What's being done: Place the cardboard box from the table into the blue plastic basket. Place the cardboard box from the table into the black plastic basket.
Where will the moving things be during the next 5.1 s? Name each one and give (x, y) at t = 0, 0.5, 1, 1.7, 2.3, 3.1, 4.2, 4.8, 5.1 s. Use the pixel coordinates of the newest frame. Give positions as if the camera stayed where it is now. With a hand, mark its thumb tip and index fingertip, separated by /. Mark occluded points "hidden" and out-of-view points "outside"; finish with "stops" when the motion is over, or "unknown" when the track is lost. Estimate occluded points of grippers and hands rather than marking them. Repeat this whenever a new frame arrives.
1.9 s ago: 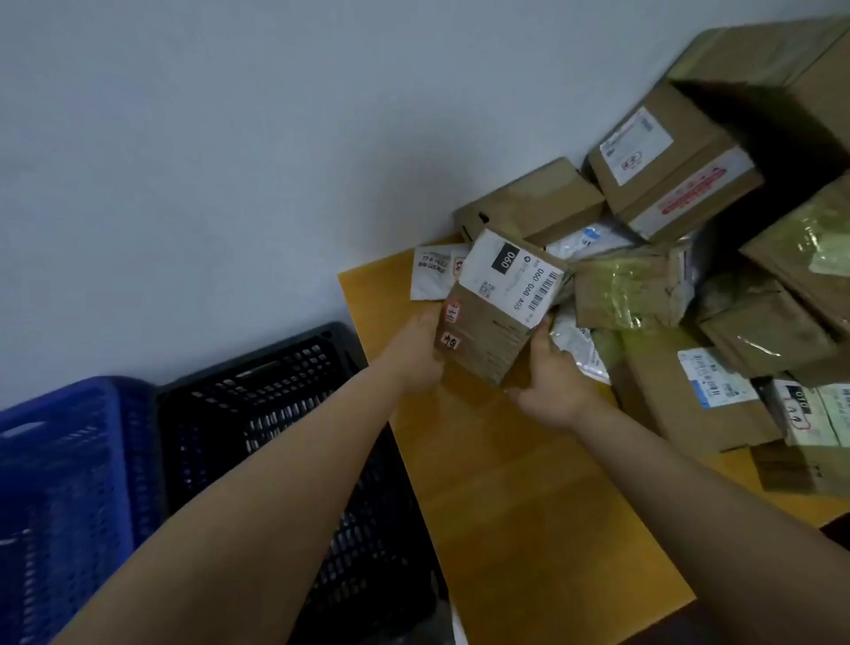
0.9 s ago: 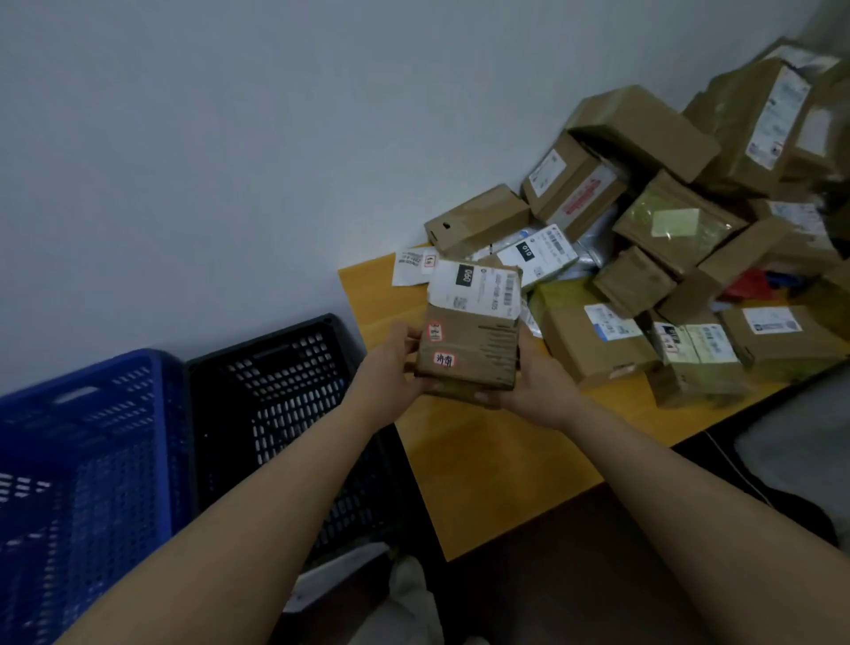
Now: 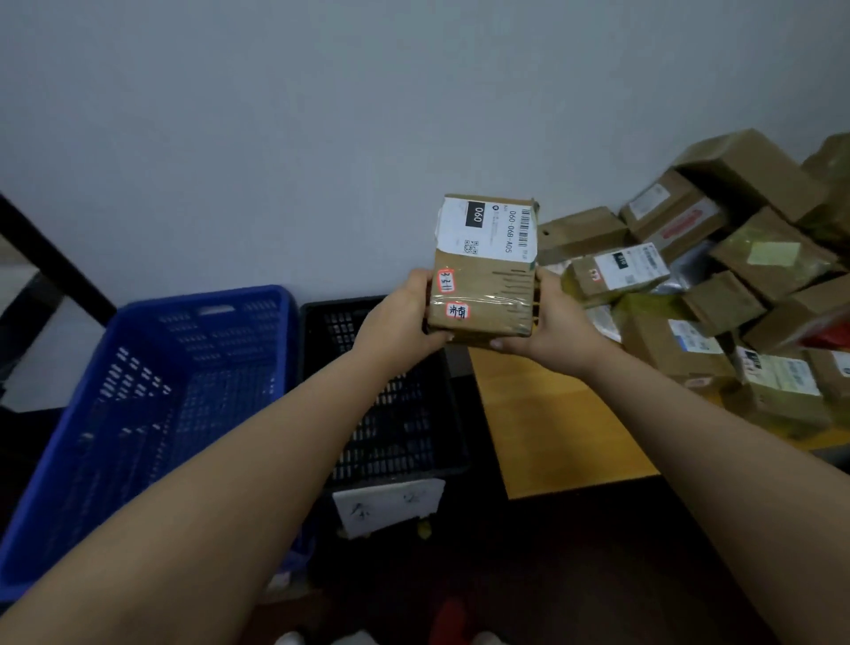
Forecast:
small cardboard box with 060 label and two red stickers: (483, 269) (187, 328) (170, 361) (190, 397) (198, 384) (194, 376) stops
left hand: (452, 334)/(438, 282) (126, 384)/(118, 339) (120, 405)/(111, 374) (148, 428)/(149, 410) (181, 426)/(166, 398) (170, 353)/(181, 325) (542, 295)/(567, 238) (655, 268)/(679, 223) (710, 254)/(731, 215)
right hand: (488, 346)/(519, 268) (150, 385)/(179, 313) (151, 405)/(173, 348) (186, 426)/(201, 386) (192, 418)/(209, 386) (188, 357)/(210, 331) (603, 335)/(666, 284) (735, 321)/(785, 288) (787, 299)/(827, 278)

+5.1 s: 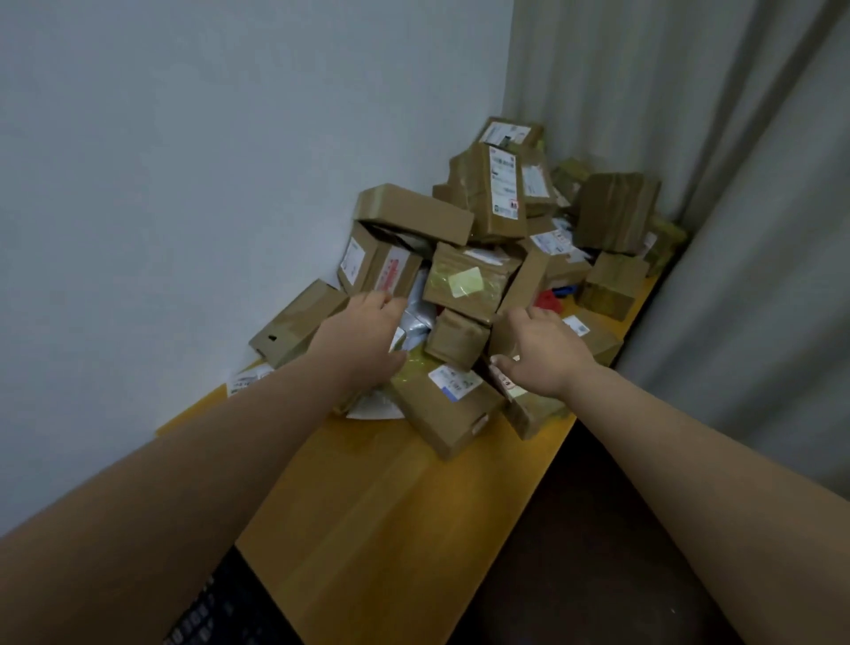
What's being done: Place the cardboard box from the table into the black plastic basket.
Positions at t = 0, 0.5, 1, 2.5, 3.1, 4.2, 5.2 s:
flat cardboard box with yellow-white 010 label: (414, 213) (414, 213) (415, 210) (289, 234) (203, 315) outside outside
left hand: (408, 344)/(404, 292) (404, 229)/(408, 171) (384, 229)/(392, 191) (244, 288)/(184, 242) (158, 357)/(97, 353) outside outside
right hand: (490, 355)/(506, 314) (472, 241)/(477, 214) (473, 228)/(479, 219) (350, 262)/(352, 224) (266, 308)/(257, 301) outside/(111, 636) outside/(199, 628)

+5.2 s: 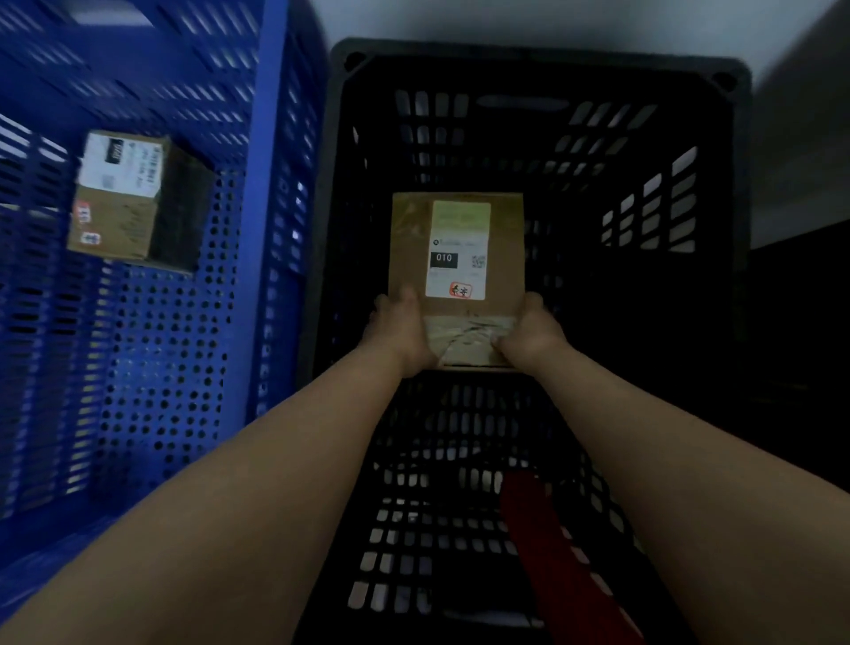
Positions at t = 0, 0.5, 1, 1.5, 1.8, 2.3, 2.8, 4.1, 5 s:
left hand: (445, 363)/(412, 296) (436, 362)/(419, 292) (446, 334)/(431, 272) (634, 202)/(614, 48) unknown
right hand: (492, 334)/(519, 302) (477, 322)/(520, 280) (504, 310)/(524, 280) (803, 139)/(802, 88) unknown

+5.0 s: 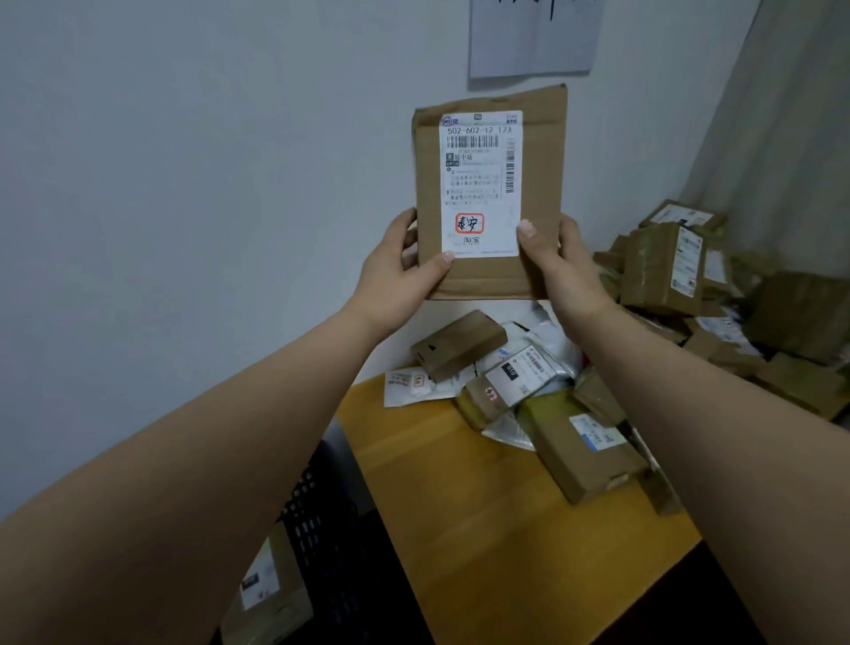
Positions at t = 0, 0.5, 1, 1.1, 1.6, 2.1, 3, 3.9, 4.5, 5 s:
cardboard box with white label and red-printed tape: (487, 194) (411, 278) (279, 418) (262, 452) (277, 549) (295, 545) (301, 539) (300, 540) (302, 540) (283, 531)
left hand: (449, 251)/(424, 209) (383, 304)/(339, 289) (241, 426)/(221, 432) (223, 462)/(213, 465) (246, 604)/(245, 584) (262, 620)/(252, 591) (263, 595)/(254, 577) (291, 576)/(288, 567) (294, 571)/(271, 555) (282, 562)/(273, 555)
right hand: (520, 228)/(528, 217) (444, 281)/(455, 287) (272, 420)/(303, 414) (250, 452)/(279, 447) (270, 577)/(303, 545) (298, 566)/(318, 530) (300, 564)/(332, 530) (311, 552)/(327, 537) (311, 549)/(313, 507) (287, 540)/(287, 509)

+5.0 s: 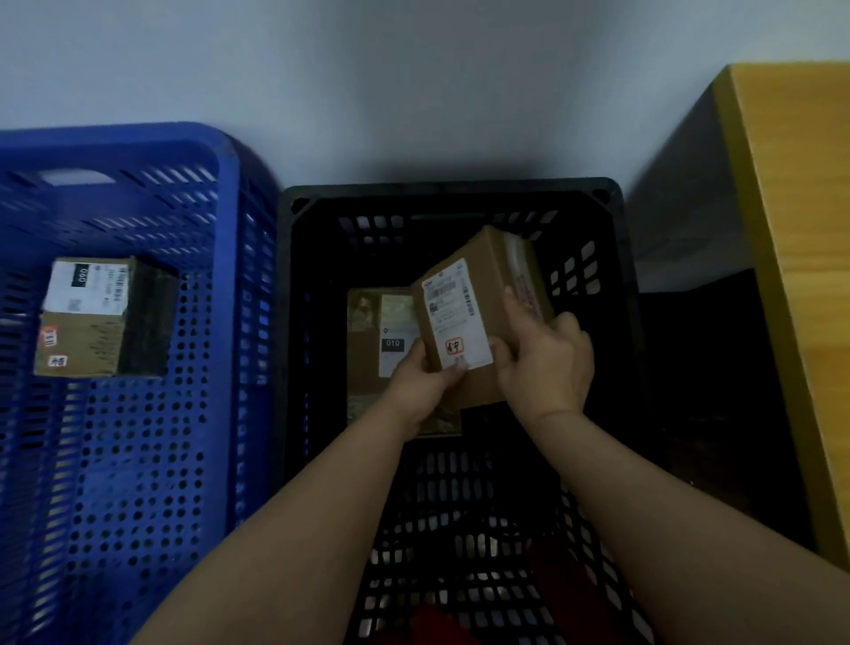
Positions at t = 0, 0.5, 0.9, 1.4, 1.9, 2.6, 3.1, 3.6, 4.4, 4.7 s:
cardboard box with white label and red-printed tape: (478, 317) (387, 328) (384, 335) (388, 324) stops
left hand: (466, 362)/(448, 337) (379, 378)/(345, 315) (369, 420)/(365, 346) (508, 353)/(509, 297) unknown
right hand: (490, 343)/(504, 292) (411, 372)/(441, 299) (426, 385)/(439, 318) (573, 382)/(592, 316) unknown

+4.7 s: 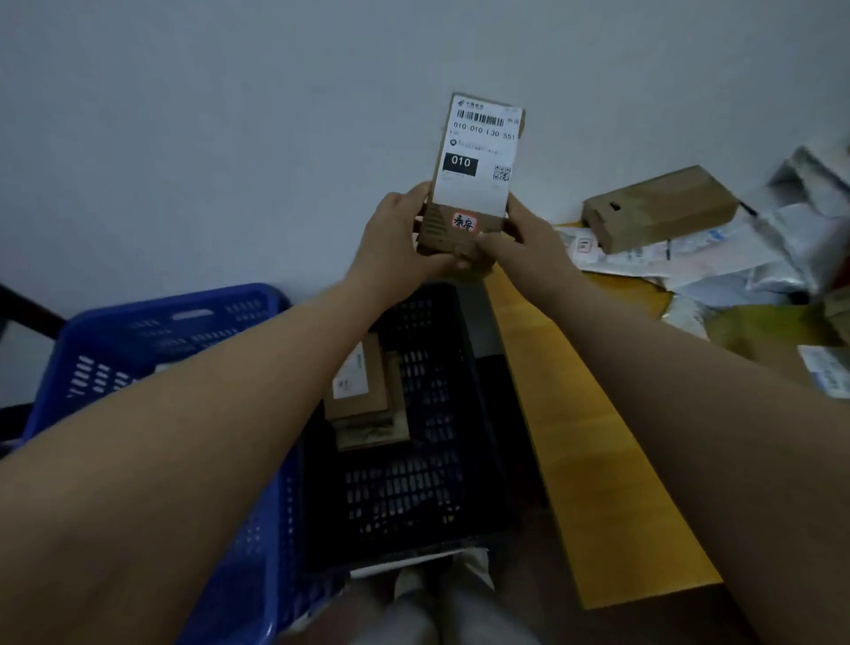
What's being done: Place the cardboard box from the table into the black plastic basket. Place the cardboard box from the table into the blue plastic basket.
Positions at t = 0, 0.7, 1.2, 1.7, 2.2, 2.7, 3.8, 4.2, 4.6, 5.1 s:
narrow cardboard box with white 010 label: (471, 182) (428, 339) (425, 356) (420, 366) (422, 365) (414, 356) hidden hidden hidden hidden
left hand: (467, 258)/(443, 185) (409, 393)/(408, 349) (382, 396)/(368, 367) (382, 400)/(369, 368) (384, 401)/(373, 368) (400, 361)/(402, 332) outside outside outside outside
right hand: (480, 238)/(478, 195) (403, 373)/(451, 352) (414, 376)/(452, 356) (411, 397)/(421, 365) (410, 399)/(410, 378) (419, 359)/(424, 343) outside outside outside outside

